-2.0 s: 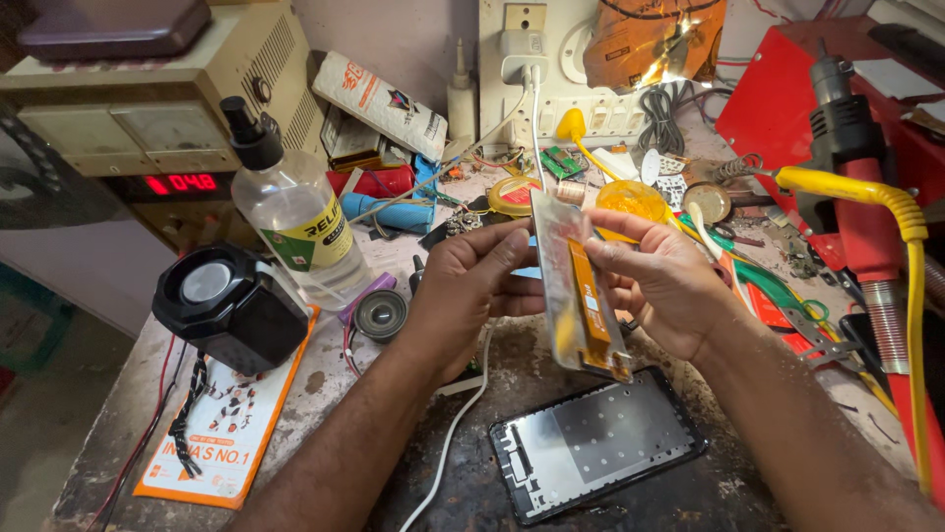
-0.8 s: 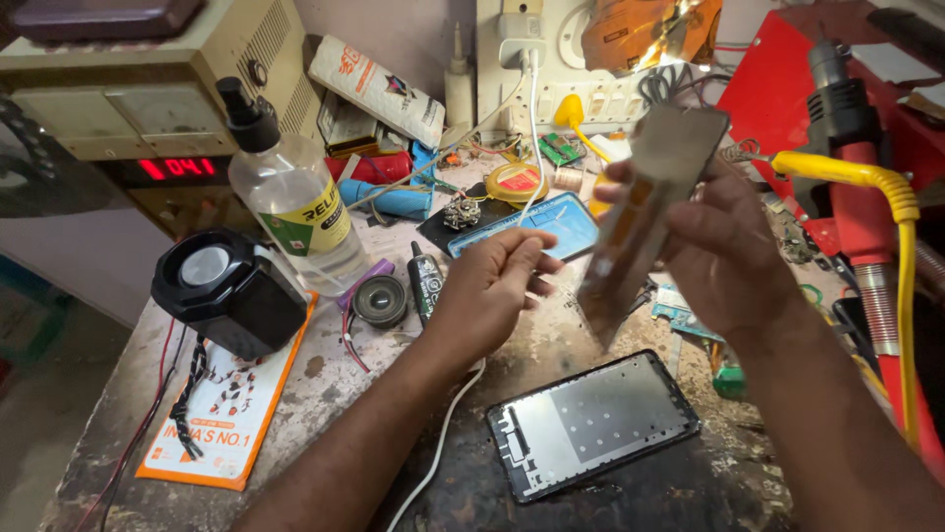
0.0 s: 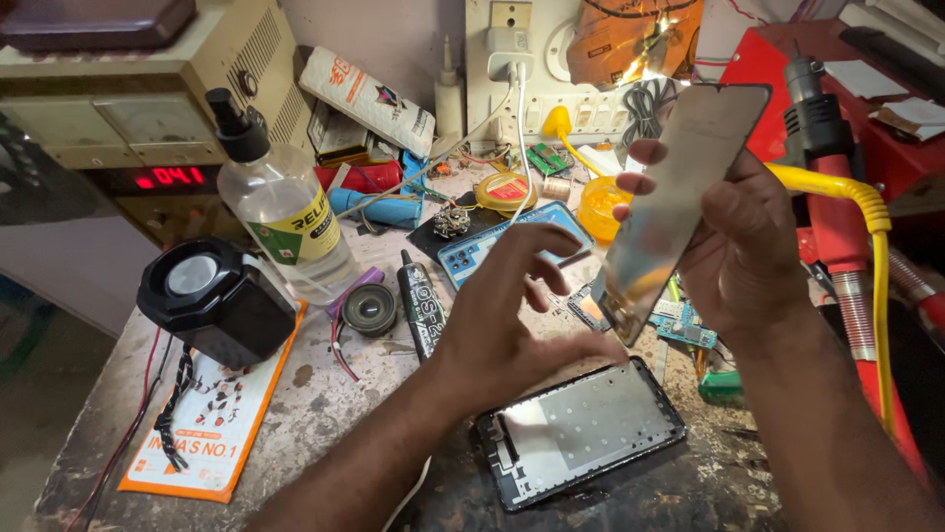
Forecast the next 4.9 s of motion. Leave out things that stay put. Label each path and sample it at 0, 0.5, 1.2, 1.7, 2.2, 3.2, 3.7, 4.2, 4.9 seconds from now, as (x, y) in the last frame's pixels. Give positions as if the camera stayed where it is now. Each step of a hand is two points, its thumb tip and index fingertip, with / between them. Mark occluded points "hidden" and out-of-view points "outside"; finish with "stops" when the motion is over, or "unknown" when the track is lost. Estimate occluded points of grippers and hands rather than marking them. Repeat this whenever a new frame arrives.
phone display panel with orange flex cable: (679, 207) (738, 168) (733, 166) (801, 163) (797, 164) (648, 224) (635, 239) (613, 242) (593, 246)
black phone chassis with battery: (582, 432) (582, 432) (583, 421) (543, 302) (551, 266) (448, 189) (459, 192) (500, 224) (533, 251)
left hand: (617, 357)/(577, 252) (618, 402)/(574, 295) (592, 480)/(539, 377) (580, 315)/(534, 286) (451, 222)/(533, 229) (428, 197)/(393, 132) (445, 202)/(385, 136) (514, 249)/(459, 155) (544, 283)/(517, 188)
right hand: (719, 191)/(678, 129) (776, 169)/(743, 105) (790, 161)/(751, 104) (890, 162)/(805, 112) (877, 146)/(805, 112) (652, 227)/(649, 134) (623, 247)/(633, 142) (605, 249)/(613, 151) (590, 247)/(602, 151)

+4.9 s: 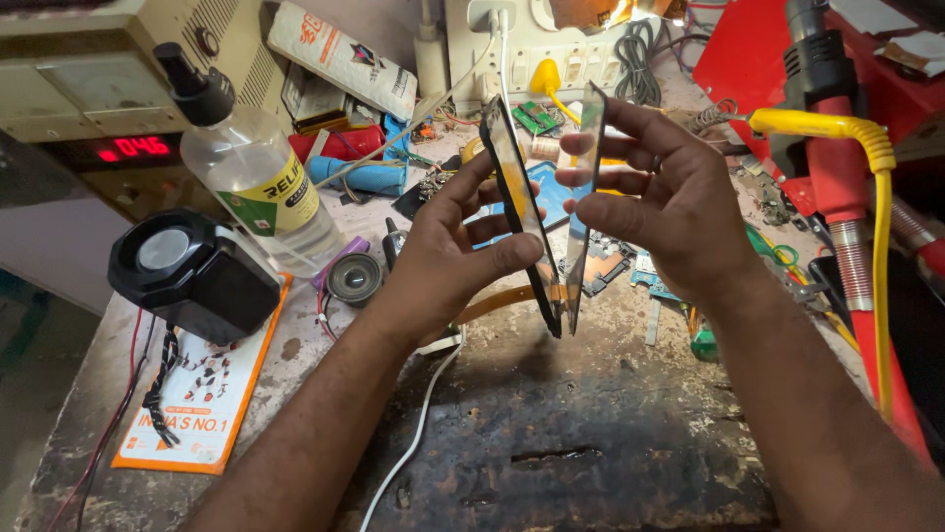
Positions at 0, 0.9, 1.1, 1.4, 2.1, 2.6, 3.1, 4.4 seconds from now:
phone display panel with orange flex cable: (583, 207) (558, 218) (550, 221) (535, 219) (476, 194) (429, 163) (456, 176) (501, 206)
black phone chassis with battery: (521, 214) (525, 224) (524, 227) (518, 226) (471, 202) (426, 169) (454, 180) (499, 210)
left hand: (534, 247)/(505, 150) (536, 260)/(499, 161) (539, 260)/(499, 164) (538, 270)/(507, 160) (496, 235)/(477, 141) (436, 209)/(439, 126) (394, 154)/(419, 140) (407, 148)/(427, 126)
right hand: (580, 208)/(592, 106) (553, 230)/(566, 119) (549, 233)/(559, 124) (535, 243)/(549, 129) (542, 190)/(569, 106) (513, 225)/(495, 236) (517, 221)/(523, 205) (550, 219)/(539, 226)

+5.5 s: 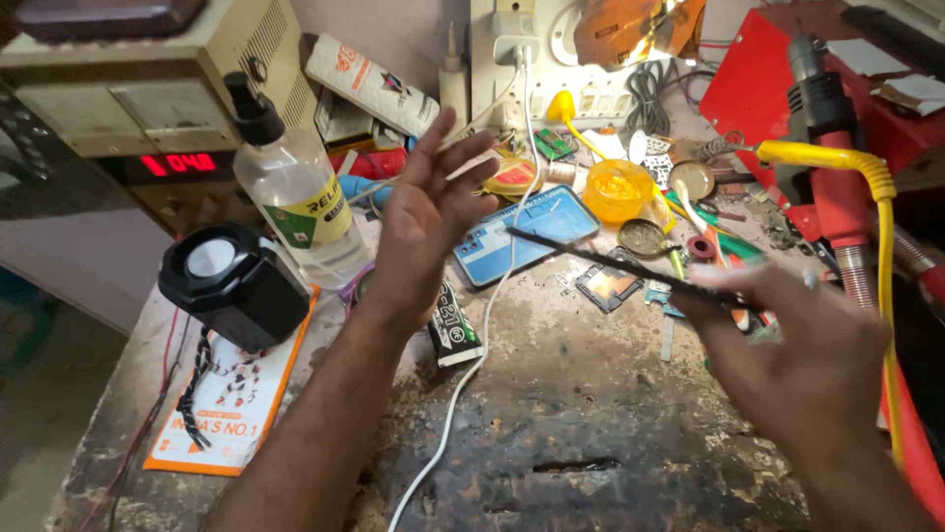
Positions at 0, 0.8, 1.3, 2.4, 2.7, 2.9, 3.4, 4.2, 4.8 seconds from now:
black phone chassis with battery: (635, 270) (597, 384) (584, 388) (583, 387) (575, 385) (565, 381) (553, 381) stops
left hand: (475, 197)/(446, 120) (547, 426)/(556, 321) (532, 450)/(553, 320) (570, 433)/(582, 284) (566, 432)/(597, 304) (551, 428)/(586, 311) (533, 432)/(576, 370) (576, 465)/(590, 395) (584, 462)/(600, 377)
right hand: (682, 306)/(704, 284) (670, 446)/(662, 393) (669, 460)/(701, 354) (621, 449)/(645, 323) (634, 427)/(659, 312) (685, 351)/(691, 295) (656, 390)/(634, 370) (645, 406)/(627, 385) (650, 401)/(635, 372)

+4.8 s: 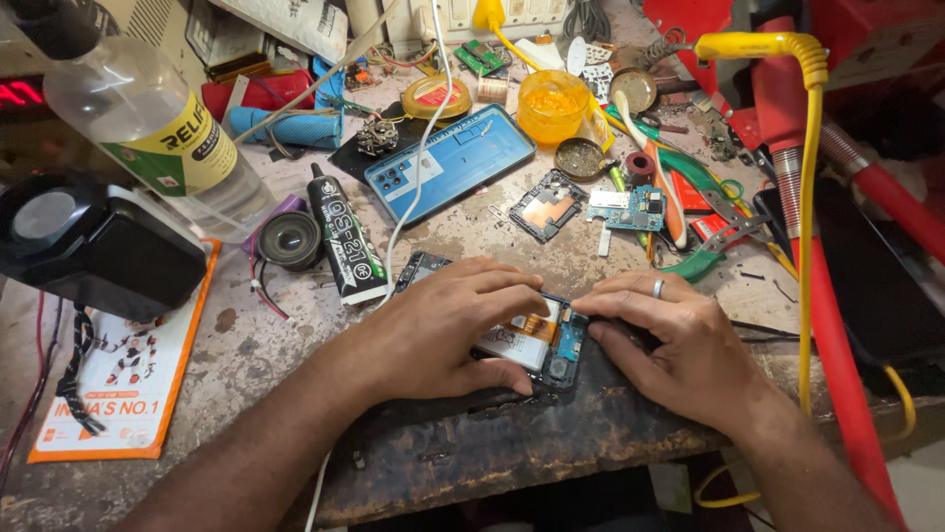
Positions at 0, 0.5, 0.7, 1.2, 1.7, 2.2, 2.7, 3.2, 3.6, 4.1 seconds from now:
orange and white toothbrush: (659, 168) (659, 168) (659, 168) (659, 168) (650, 166) (654, 169) (676, 342) (671, 383) (667, 384) (648, 394)
left hand: (531, 398)/(545, 312) (548, 406)/(559, 317) (544, 408)/(557, 315) (545, 409)/(552, 317) (549, 385)/(547, 306) (557, 387)/(553, 312) (555, 385)/(549, 320) (562, 381)/(551, 322) (556, 367)/(541, 304) (559, 367)/(544, 306)
right hand: (596, 331)/(580, 304) (619, 323)/(596, 305) (607, 330)/(583, 310) (641, 294)/(634, 272) (638, 136)/(652, 128) (664, 176)/(662, 145) (643, 329)/(595, 278) (638, 366)/(598, 297) (619, 350)/(596, 295) (615, 354)/(581, 284)

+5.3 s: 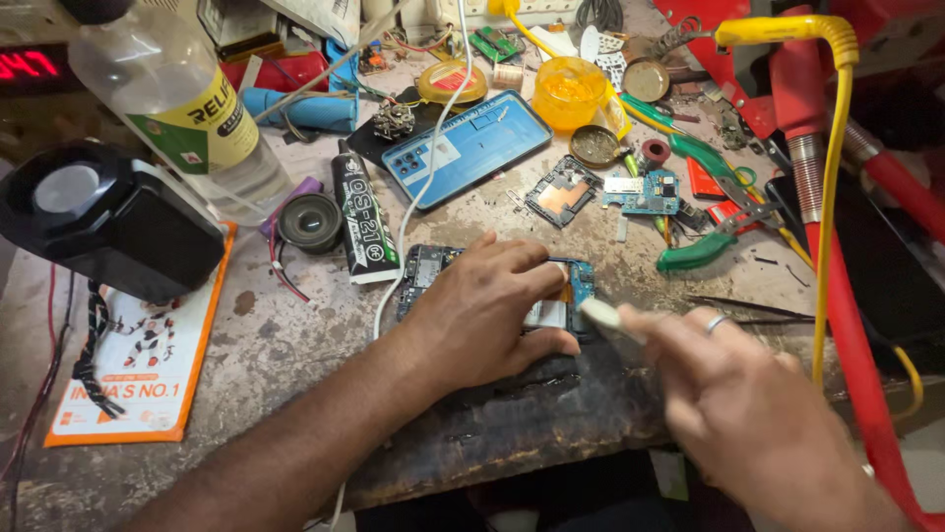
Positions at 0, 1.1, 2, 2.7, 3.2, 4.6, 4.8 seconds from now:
black phone chassis with battery: (498, 296) (493, 296) (497, 297) (497, 295) (497, 296) (543, 311) (533, 330)
orange and white toothbrush: (712, 384) (660, 322) (640, 256) stops
left hand: (576, 351)/(554, 295) (569, 361)/(535, 299) (570, 364)/(530, 292) (573, 358)/(536, 291) (574, 362)/(537, 296) (480, 324)/(491, 178) (476, 267)/(456, 224)
right hand: (650, 359)/(615, 301) (604, 297)/(589, 262) (609, 283)/(578, 273) (615, 295)/(580, 268) (597, 314)/(582, 271) (575, 411)/(609, 296) (562, 434)/(607, 327)

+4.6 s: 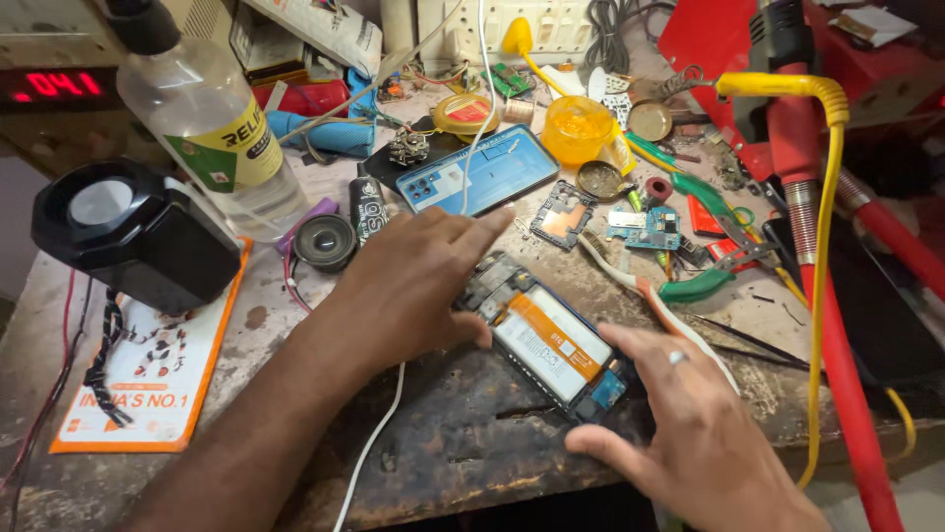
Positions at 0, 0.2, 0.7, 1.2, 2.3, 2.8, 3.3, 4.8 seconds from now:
black phone chassis with battery: (543, 337) (533, 356) (535, 364) (533, 356) stops
blue phone motherboard: (644, 228) (644, 228) (644, 228) (644, 228) (647, 196) (538, 240) (543, 244) (530, 235)
left hand: (481, 347)/(499, 206) (480, 291)/(462, 248) (524, 366)/(520, 300) (509, 402)/(504, 285) (526, 273)/(524, 227) (513, 236)/(533, 206) (482, 227)/(482, 198) (490, 248)/(480, 242)
right hand: (573, 438)/(609, 325) (559, 462)/(606, 356) (599, 463)/(612, 431) (579, 477)/(582, 435) (662, 216)/(683, 161) (579, 250)/(580, 216) (583, 240)/(572, 219) (566, 248)/(572, 237)

